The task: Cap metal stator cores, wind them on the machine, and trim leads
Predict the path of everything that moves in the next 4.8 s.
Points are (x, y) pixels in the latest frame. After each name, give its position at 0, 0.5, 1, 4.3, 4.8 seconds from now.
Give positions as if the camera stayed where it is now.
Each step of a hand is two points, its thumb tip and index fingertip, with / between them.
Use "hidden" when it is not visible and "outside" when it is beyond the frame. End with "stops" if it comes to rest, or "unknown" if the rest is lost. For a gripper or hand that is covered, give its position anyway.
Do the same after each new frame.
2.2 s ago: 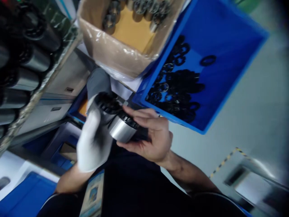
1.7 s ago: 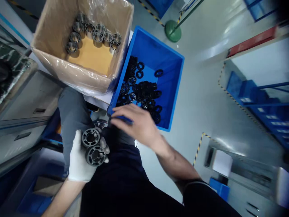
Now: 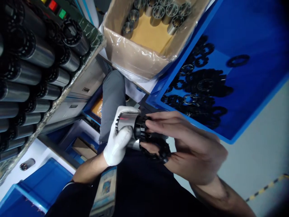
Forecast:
pair of metal stator cores: (130, 129) (127, 118) (129, 114) hidden hidden
handful of black plastic end caps: (153, 140) (167, 130) (141, 121) hidden hidden
left hand: (120, 124)/(128, 117) (139, 113)/(132, 104) (117, 94)/(136, 99) (83, 72)/(77, 48) (147, 15)/(139, 12)
right hand: (140, 140)/(147, 120) (156, 126)/(147, 118) (141, 131)/(138, 119) (159, 87)/(161, 81) (165, 89)/(160, 79)

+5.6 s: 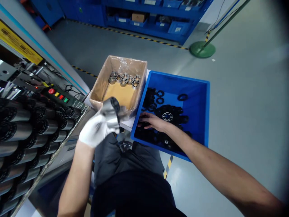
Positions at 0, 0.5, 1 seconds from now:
pair of metal stator cores: (112, 113) (102, 166) (108, 162)
handful of black plastic end caps: (144, 121) (153, 117) (132, 162)
left hand: (112, 115)/(115, 108) (102, 163)/(109, 148) (102, 143)/(117, 139)
right hand: (137, 117)/(138, 117) (146, 117)/(148, 112) (121, 165)/(115, 149)

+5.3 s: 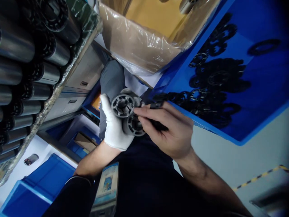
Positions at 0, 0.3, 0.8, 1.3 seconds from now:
pair of metal stator cores: hidden (132, 115) (138, 122) (135, 122)
handful of black plastic end caps: (158, 117) (161, 112) (169, 128) (174, 133)
right hand: (138, 117)/(131, 114) (150, 114)/(154, 92) (146, 122)/(147, 104) (151, 126)/(155, 110)

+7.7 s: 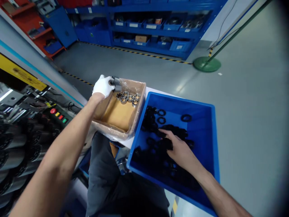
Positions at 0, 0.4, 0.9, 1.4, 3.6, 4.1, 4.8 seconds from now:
pair of metal stator cores: (116, 84) (108, 163) (91, 190) (91, 207) (96, 198) (94, 200) (93, 199)
handful of black plastic end caps: (166, 143) (171, 161) (115, 200) outside outside outside outside
left hand: (117, 87)/(116, 85) (102, 146)/(113, 145) (115, 192)/(103, 169) (84, 187)/(106, 177) (82, 178)/(104, 175) (84, 179)/(104, 179) (90, 178)/(99, 177)
right hand: (169, 148)/(159, 130) (162, 153)/(158, 147) (110, 195)/(94, 192) (101, 216)/(103, 185) outside/(96, 207) outside/(100, 211) outside/(104, 196)

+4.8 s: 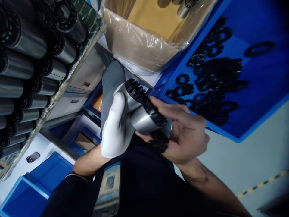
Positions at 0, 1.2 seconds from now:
pair of metal stator cores: (140, 108) (140, 123)
handful of black plastic end caps: (159, 139) (179, 128)
left hand: (124, 88)/(139, 88) (127, 100)/(146, 102)
right hand: (136, 132)/(157, 106) (163, 115)/(157, 106)

